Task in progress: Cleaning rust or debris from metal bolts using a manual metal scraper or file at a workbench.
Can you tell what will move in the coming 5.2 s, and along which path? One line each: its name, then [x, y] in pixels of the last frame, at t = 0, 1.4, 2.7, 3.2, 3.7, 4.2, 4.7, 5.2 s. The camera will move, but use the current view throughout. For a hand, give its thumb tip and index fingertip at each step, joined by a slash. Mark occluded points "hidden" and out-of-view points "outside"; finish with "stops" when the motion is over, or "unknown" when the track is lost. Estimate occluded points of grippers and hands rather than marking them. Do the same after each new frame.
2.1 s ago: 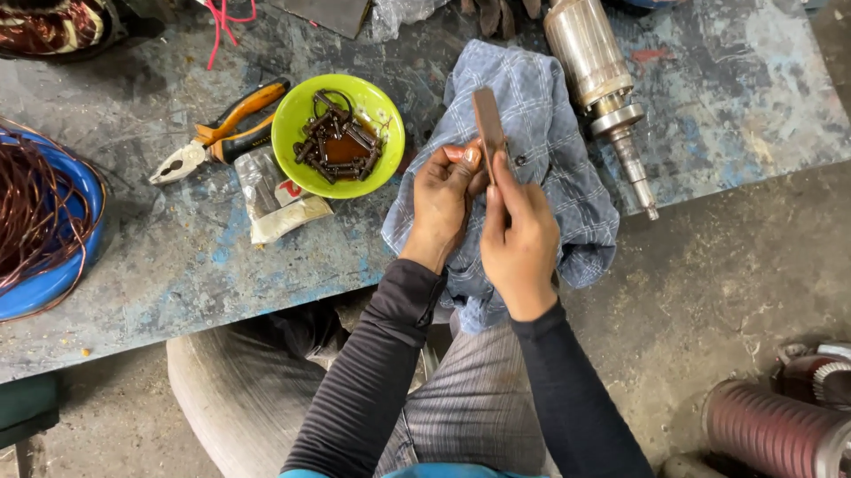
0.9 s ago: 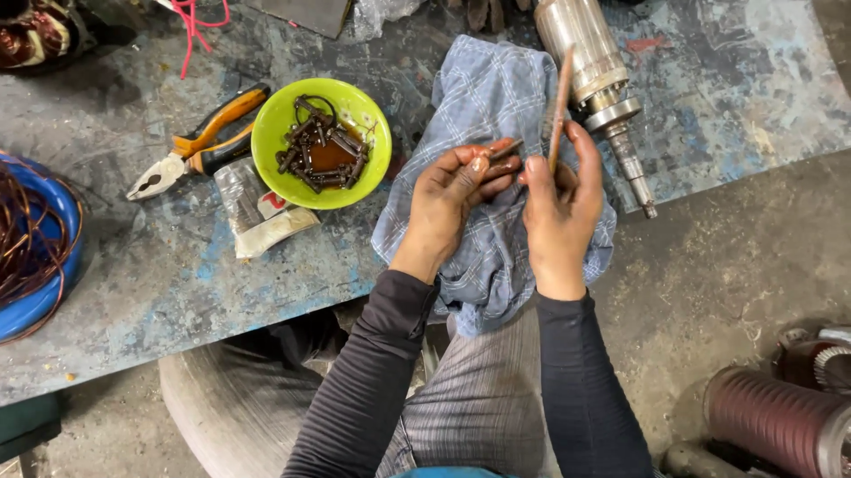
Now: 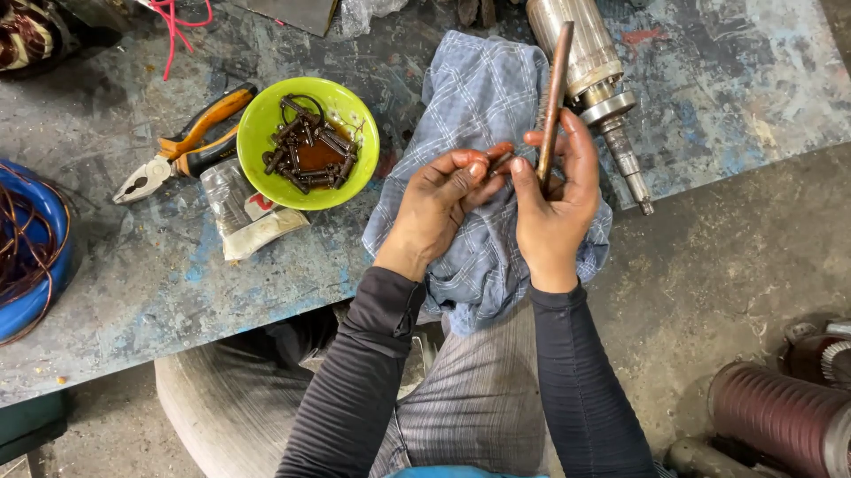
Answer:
wooden-handled wire brush: [552, 106] [483, 159] [557, 113] [533, 120] [531, 121] [507, 160] [508, 164] [497, 156]
metal bolt: [497, 165] hidden [519, 179] [514, 171] [514, 176] hidden hidden hidden
left hand: [484, 161]/[490, 155] [478, 165]/[476, 135] [525, 207]/[524, 153] [516, 198]/[509, 143] [519, 206]/[504, 142] [509, 200]/[489, 146] [510, 200]/[492, 143] [509, 196]/[496, 147]
right hand: [522, 159]/[575, 116] [487, 205]/[487, 173] [537, 165]/[564, 120] [518, 172]/[539, 123] [518, 179]/[537, 124] [522, 200]/[520, 168] [524, 210]/[524, 185] [510, 198]/[511, 170]

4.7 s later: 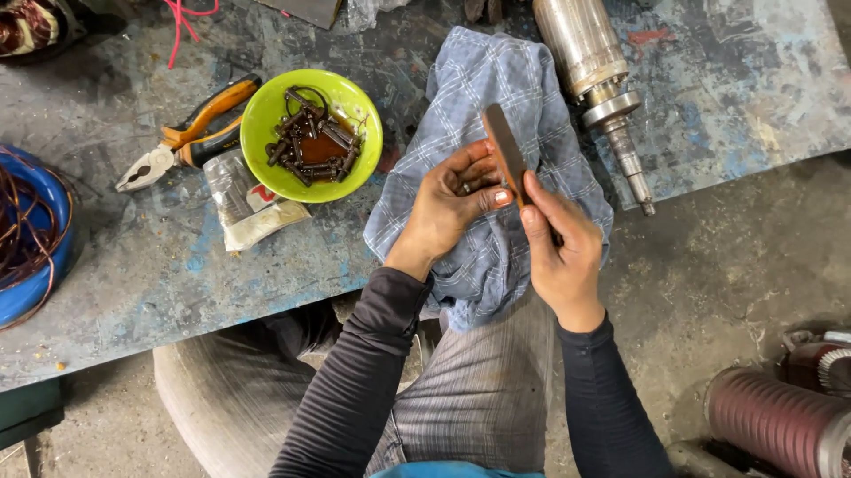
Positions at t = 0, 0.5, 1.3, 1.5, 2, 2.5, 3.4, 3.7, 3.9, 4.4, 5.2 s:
wooden-handled wire brush: [513, 165] [502, 157] [488, 148] [490, 189] [490, 194] [543, 134] [540, 132] [550, 130] [532, 163] [528, 191] [520, 188]
left hand: [514, 201]/[497, 143] [513, 197]/[502, 148] [472, 163]/[477, 135] [468, 157]/[475, 123] [468, 156]/[468, 123] [531, 207]/[509, 140] [528, 207]/[496, 133] [527, 204]/[495, 136] [523, 204]/[481, 125] [528, 218]/[509, 140] [530, 220]/[506, 136]
right hand: [528, 211]/[529, 186] [515, 199]/[516, 171] [498, 199]/[503, 168] [499, 234]/[502, 206] [494, 237]/[498, 208] [514, 180]/[518, 171] [556, 167]/[558, 163] [551, 168]/[571, 141] [546, 195]/[542, 158] [549, 222]/[536, 202] [544, 216]/[532, 198]

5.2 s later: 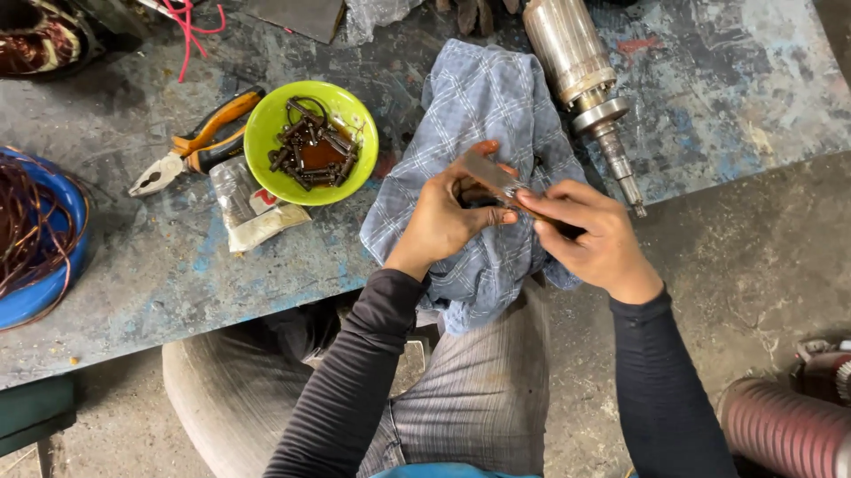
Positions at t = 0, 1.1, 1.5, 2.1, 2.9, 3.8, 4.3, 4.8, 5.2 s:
wooden-handled wire brush: [513, 191] [543, 125] [541, 138] stops
blue checked cloth: [479, 175] [479, 175] [479, 175] [477, 194] [483, 188] [483, 182] [485, 184] [479, 203] [474, 204]
left hand: [521, 222]/[498, 141] [507, 197]/[520, 122] [478, 240]/[475, 178] [405, 299]/[406, 276] [442, 262]/[456, 259] [447, 241]/[473, 263] [443, 240]/[471, 261] [388, 293]/[439, 271] [413, 287]/[414, 290]
right hand: [535, 218]/[523, 200] [574, 158]/[581, 121] [563, 269]/[582, 238] [490, 282]/[541, 249] [494, 260]/[503, 240] [488, 267]/[498, 253] [494, 257]/[502, 239] [549, 305]/[556, 269] [484, 309]/[492, 267]

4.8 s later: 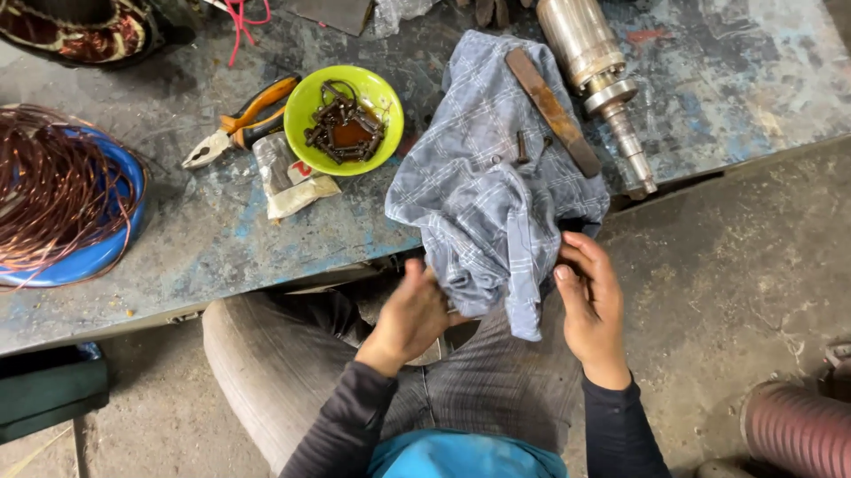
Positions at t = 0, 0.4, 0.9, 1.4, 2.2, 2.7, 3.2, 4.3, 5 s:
metal bolt: [521, 147] [521, 147] [521, 147] [521, 147] [528, 149] [536, 149] [548, 133] [499, 129] [499, 129]
metal bolt: [545, 145] [545, 145] [545, 145] [545, 145] [545, 147] [544, 149] hidden [505, 126] [505, 126]
left hand: [408, 259]/[456, 242] [432, 254]/[433, 259] [466, 286]/[462, 270] [441, 262]/[447, 259] [496, 177]/[487, 156] [504, 159]/[499, 149] [502, 145]/[492, 120] [480, 197]/[472, 158] [487, 211]/[482, 171]
right hand: [562, 268]/[568, 234] [499, 272]/[507, 235] [497, 271]/[531, 235] [484, 263]/[496, 238] [524, 162]/[532, 164] [534, 157]/[543, 145] [544, 145]/[555, 139] [506, 165]/[513, 165] [553, 152]/[546, 138]

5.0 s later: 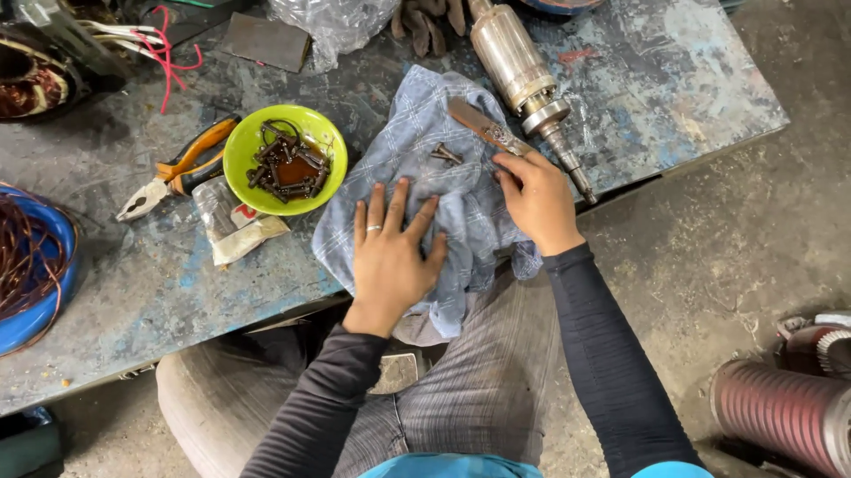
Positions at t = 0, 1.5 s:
left hand: [442, 238]/[434, 199] [434, 220]/[429, 194]
right hand: [501, 174]/[493, 161] [488, 220]/[486, 211]

